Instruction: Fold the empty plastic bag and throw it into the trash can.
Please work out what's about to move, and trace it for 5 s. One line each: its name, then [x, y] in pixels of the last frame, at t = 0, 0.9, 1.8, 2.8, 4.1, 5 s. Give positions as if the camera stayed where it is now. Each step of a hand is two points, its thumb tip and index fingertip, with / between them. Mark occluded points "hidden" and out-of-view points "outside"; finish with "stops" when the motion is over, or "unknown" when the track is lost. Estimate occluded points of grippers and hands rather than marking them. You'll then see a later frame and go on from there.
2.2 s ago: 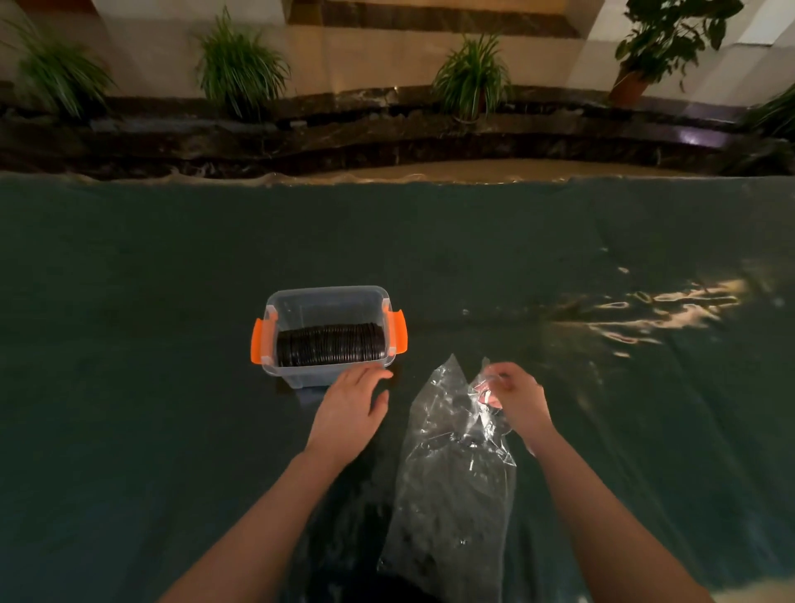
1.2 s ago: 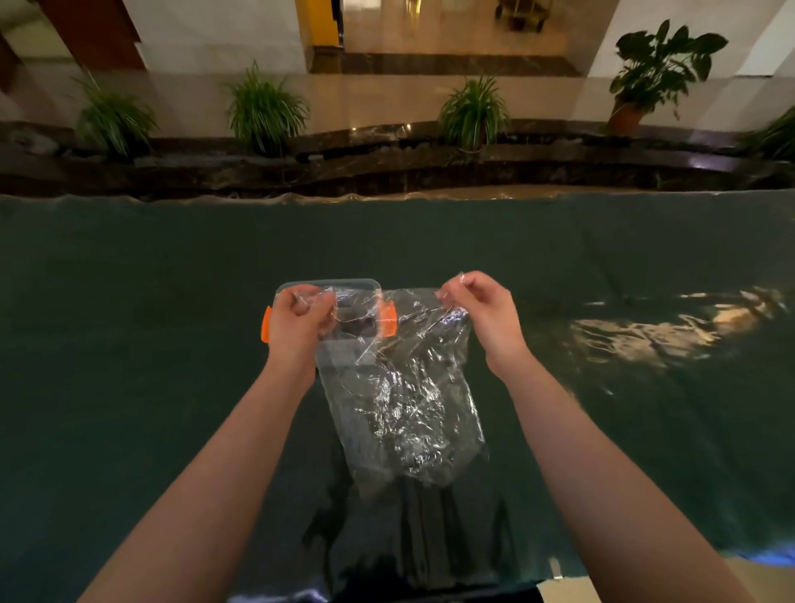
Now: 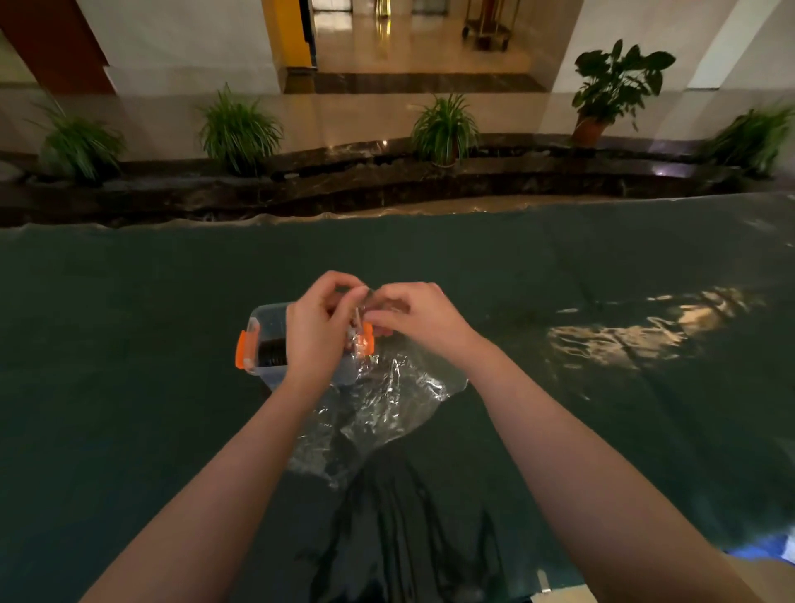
clear plastic bag: [373, 392] [401, 417] [405, 397] [398, 400] [390, 380] [389, 411]
left hand: [360, 288]/[362, 288] [355, 349]/[354, 355] [345, 384]/[342, 378] [310, 425]/[315, 432] [309, 362]/[325, 355] [317, 385]/[325, 386]
right hand: [367, 313]/[368, 311] [388, 347]/[385, 306] [477, 341]/[486, 334] [409, 324]/[408, 328] [454, 361]/[441, 345] [459, 377]/[453, 379]

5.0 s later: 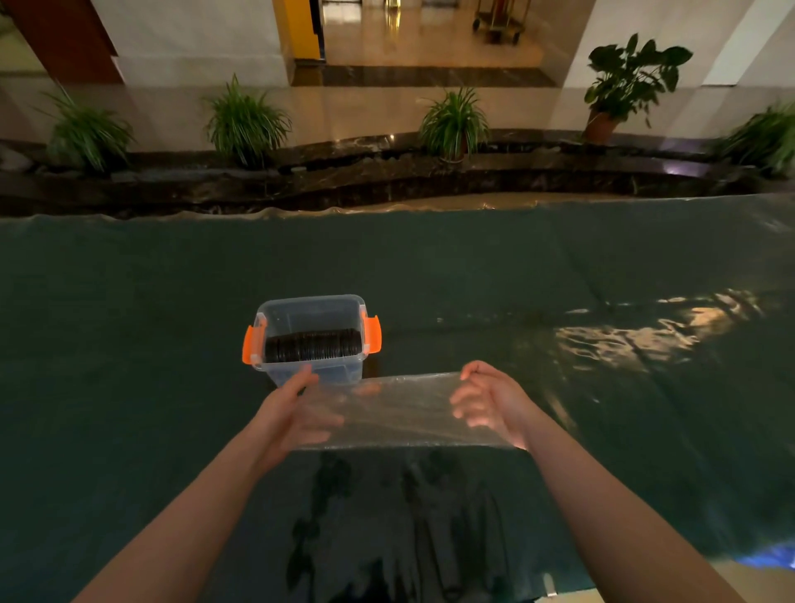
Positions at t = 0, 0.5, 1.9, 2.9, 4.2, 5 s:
clear plastic bag: [397, 412] [377, 371] [417, 472] [400, 417] [557, 559] outside
left hand: [326, 384]/[334, 384] [330, 405]/[330, 397] [370, 418]/[377, 424] [367, 428]/[381, 412] outside/[538, 540] outside/[518, 553]
right hand: [469, 378]/[464, 380] [456, 368]/[416, 373] [484, 431]/[474, 429] [426, 420]/[410, 407] outside outside

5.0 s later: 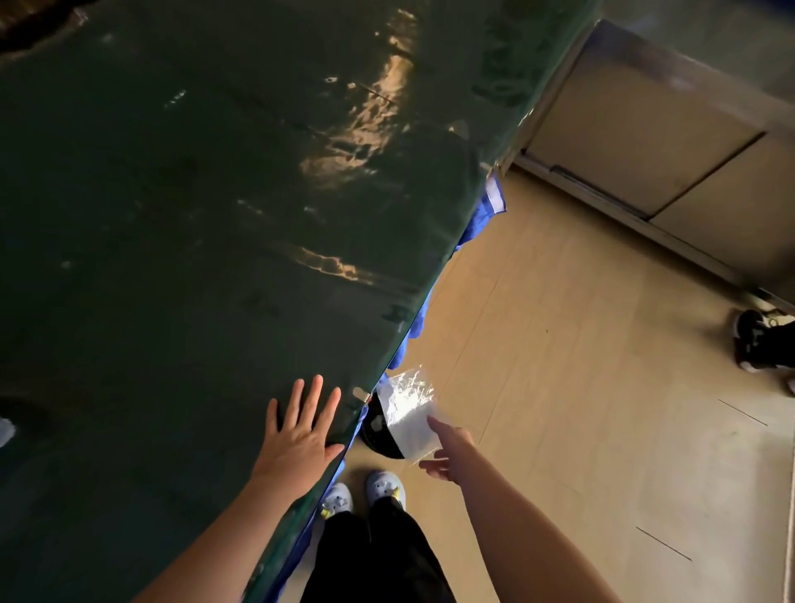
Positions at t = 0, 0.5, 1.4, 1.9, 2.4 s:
clear plastic bag: [409, 413] [414, 413] [414, 413] [403, 405] [387, 393]
right hand: [425, 421]/[439, 441] [431, 466]/[435, 472] [435, 433]/[442, 421] unknown

